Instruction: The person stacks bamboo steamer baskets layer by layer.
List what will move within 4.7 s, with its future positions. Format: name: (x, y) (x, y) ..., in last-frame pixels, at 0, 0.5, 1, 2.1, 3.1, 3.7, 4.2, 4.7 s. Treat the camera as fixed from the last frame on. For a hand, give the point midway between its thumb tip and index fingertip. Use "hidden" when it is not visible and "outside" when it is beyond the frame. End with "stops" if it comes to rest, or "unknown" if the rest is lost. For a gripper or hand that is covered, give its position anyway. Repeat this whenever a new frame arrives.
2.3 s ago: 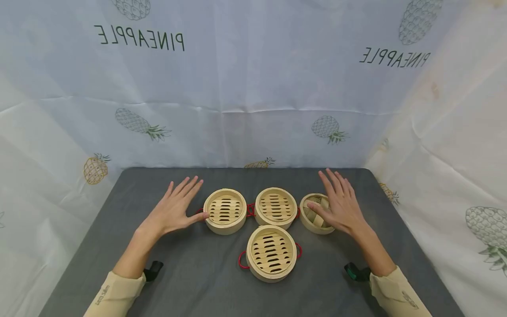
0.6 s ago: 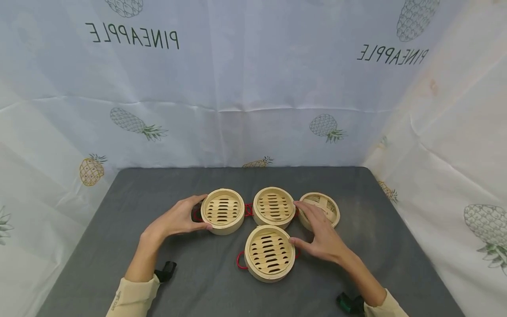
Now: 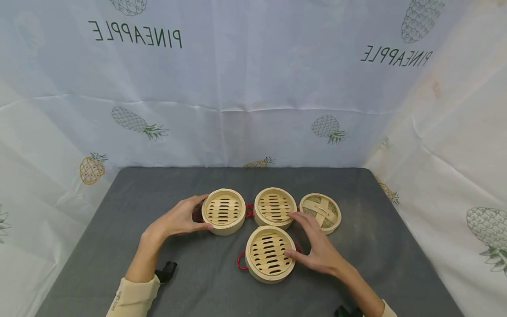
bamboo steamer basket with red handles: (270, 254) (270, 254) (270, 253) (268, 254) (261, 239) (256, 226) (250, 216) (244, 211)
right hand: (287, 236) (282, 245) (276, 252) (270, 257) (264, 241) (259, 226) (253, 217) (247, 211)

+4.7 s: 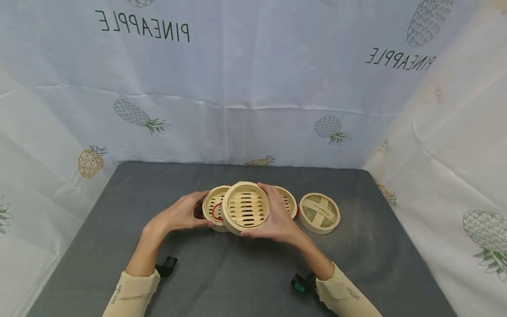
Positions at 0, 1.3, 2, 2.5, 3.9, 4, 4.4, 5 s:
bamboo steamer basket with red handles: (246, 209) (234, 200) (229, 200) (227, 201) stops
right hand: (249, 208) (236, 200) (231, 199) (229, 199) stops

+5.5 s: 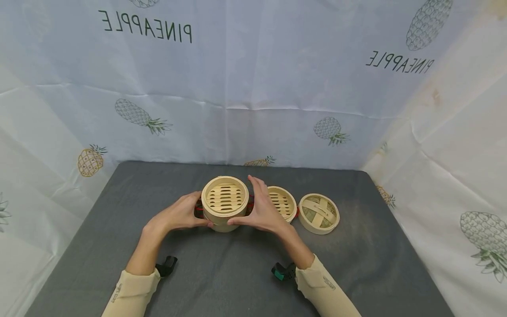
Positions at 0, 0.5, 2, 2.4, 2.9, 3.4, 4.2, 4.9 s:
right hand: (237, 198) (256, 199) (273, 204) (272, 204) (272, 203) (274, 203) (280, 203) (279, 200)

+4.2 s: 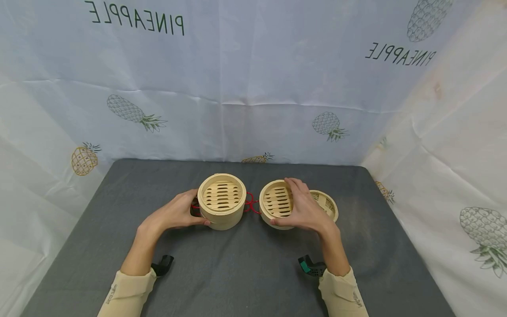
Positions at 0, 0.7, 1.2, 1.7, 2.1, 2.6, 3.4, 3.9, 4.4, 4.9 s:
bamboo steamer basket with red handles: (280, 203) (278, 201) (275, 193) (269, 188) (266, 185) (263, 182) (248, 180) (239, 179) (229, 180) (222, 183)
right hand: (278, 201) (277, 198) (274, 190) (269, 184) (266, 182) (261, 179) (246, 177) (236, 176) (227, 177) (221, 181)

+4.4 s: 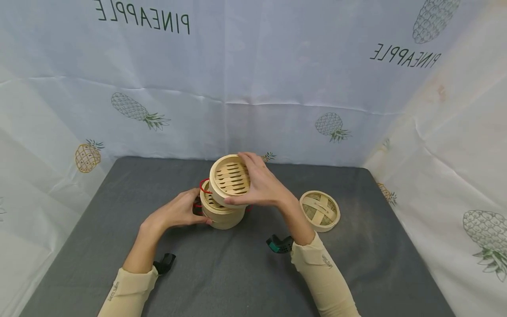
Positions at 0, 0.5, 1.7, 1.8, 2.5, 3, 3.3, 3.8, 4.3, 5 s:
bamboo steamer basket with red handles: (232, 180) (225, 182) stops
right hand: (230, 177) (224, 180) (219, 181) (218, 182) (217, 181) (217, 182) (219, 181) (221, 181) (231, 177) (247, 179)

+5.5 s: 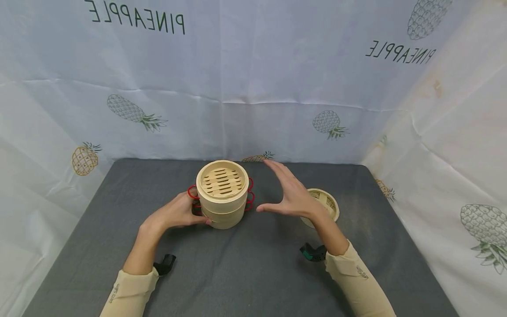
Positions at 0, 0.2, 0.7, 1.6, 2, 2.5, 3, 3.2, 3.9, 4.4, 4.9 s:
woven bamboo steamer lid: (324, 203) (324, 203) (324, 203) (324, 203) (324, 203) (324, 203) (318, 211) (317, 213) (318, 208) (319, 200) (310, 188)
right hand: (259, 183) (266, 186) (282, 193) (303, 199) (312, 202) (318, 205) (322, 207) (321, 206) (323, 204) (322, 193) (314, 182)

